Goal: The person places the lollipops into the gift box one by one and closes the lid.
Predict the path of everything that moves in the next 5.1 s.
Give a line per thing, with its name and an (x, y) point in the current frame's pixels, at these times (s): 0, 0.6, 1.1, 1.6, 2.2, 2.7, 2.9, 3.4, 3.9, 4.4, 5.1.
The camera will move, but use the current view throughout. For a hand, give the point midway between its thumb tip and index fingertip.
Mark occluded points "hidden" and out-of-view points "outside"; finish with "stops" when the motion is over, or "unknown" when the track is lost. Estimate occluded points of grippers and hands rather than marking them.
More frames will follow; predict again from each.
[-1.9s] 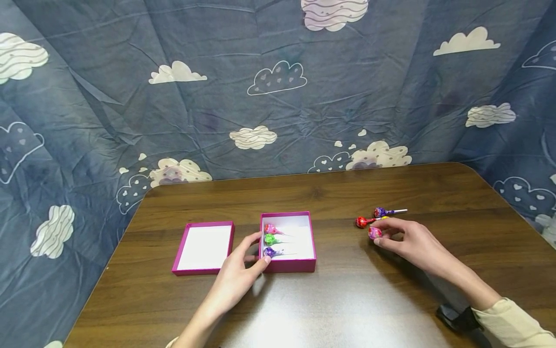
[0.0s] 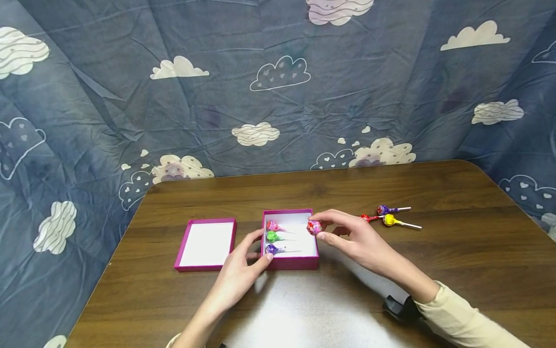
pink lollipop: (314, 228) (287, 232) (274, 245) (272, 252) stops
right hand: (321, 228) (295, 231) (284, 245) (283, 252) (283, 254) (283, 253) (284, 252) (284, 250) (291, 237) (319, 226) (371, 217)

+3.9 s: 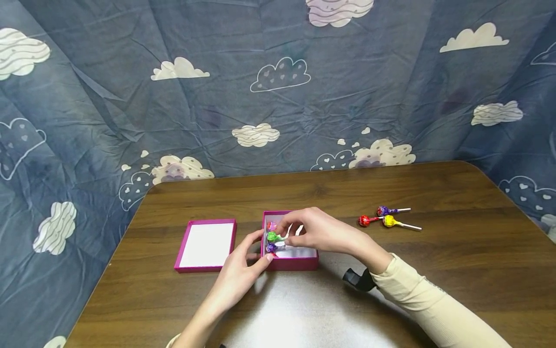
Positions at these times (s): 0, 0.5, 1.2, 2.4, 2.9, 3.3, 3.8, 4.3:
yellow lollipop: (390, 221) (390, 221) (390, 221) (391, 223) (389, 224) (385, 222) (371, 220) (354, 216)
right hand: (292, 238) (319, 227) (371, 218) (398, 223) (392, 226) (389, 224) (375, 222) (358, 218)

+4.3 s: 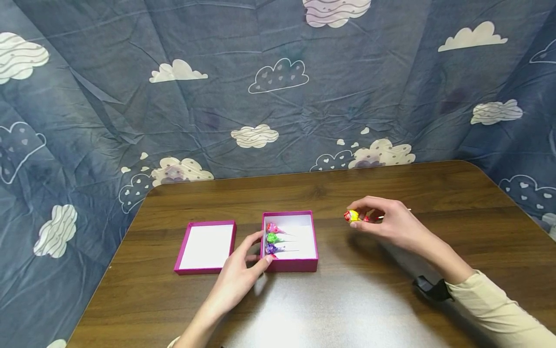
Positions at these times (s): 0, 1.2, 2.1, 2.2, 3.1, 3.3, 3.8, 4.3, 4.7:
yellow lollipop: (353, 217) (293, 221) (280, 228) (280, 230) (282, 236) stops
right hand: (357, 218) (298, 222) (288, 230) (288, 231) (289, 231) (290, 229) (304, 220) (335, 206) (357, 210)

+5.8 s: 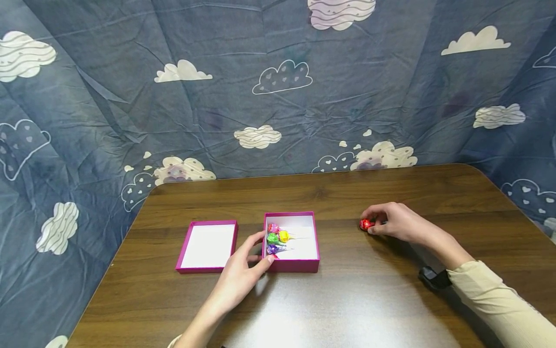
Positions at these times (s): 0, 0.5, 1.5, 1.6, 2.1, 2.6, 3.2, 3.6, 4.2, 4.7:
red lollipop: (367, 224) (366, 225) (362, 223) (360, 224) (350, 223) (335, 222) (304, 222) (285, 229) (281, 240) (281, 242)
right hand: (372, 225) (369, 227) (365, 225) (364, 226) (356, 227) (340, 225) (310, 223) (293, 232) (288, 243) (290, 244)

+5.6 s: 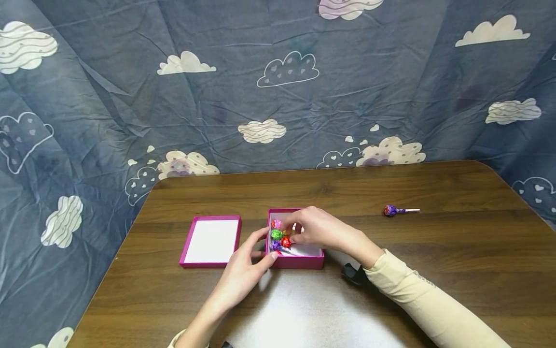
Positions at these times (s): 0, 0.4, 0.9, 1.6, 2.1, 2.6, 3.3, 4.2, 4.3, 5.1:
purple lollipop: (390, 210) (390, 210) (390, 210) (390, 210) (390, 210) (392, 211) (388, 212) (373, 211) (371, 210) (345, 209)
right hand: (296, 236) (298, 225) (321, 218) (367, 211) (393, 211) (397, 210) (390, 213) (376, 212) (374, 211) (349, 210)

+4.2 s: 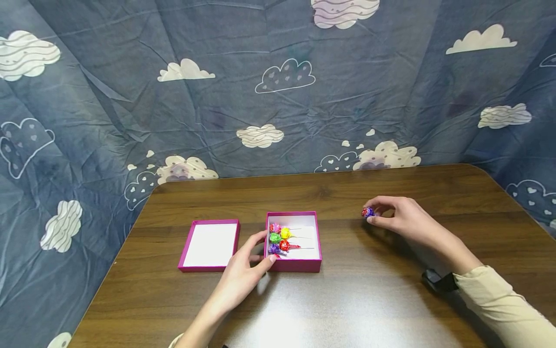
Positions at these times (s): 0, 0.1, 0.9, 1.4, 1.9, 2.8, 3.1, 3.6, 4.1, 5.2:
purple lollipop: (368, 213) (366, 212) (340, 210) (318, 215) (294, 228) (286, 252) stops
left hand: (281, 242) (281, 242) (281, 241) (281, 241) (280, 241) (281, 242) (280, 242) (281, 242) (281, 242) (263, 241)
right hand: (372, 214) (370, 214) (345, 212) (325, 217) (302, 229) (298, 251) (297, 253) (298, 252) (295, 244) (289, 239)

